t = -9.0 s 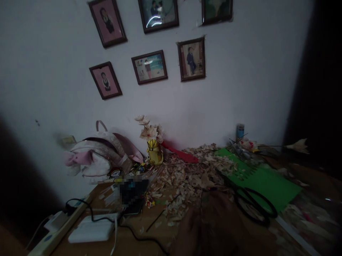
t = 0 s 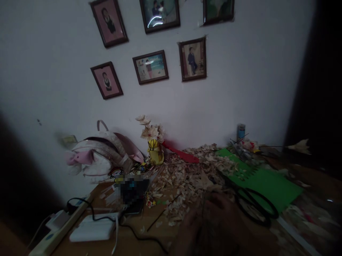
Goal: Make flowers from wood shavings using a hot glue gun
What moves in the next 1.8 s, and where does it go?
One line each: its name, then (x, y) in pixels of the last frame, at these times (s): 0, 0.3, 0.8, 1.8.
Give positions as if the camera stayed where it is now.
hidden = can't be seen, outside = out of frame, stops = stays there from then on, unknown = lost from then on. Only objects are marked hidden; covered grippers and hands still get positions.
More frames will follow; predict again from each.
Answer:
thin twig flower stem: (204, 206) (203, 205) (199, 205) (190, 204)

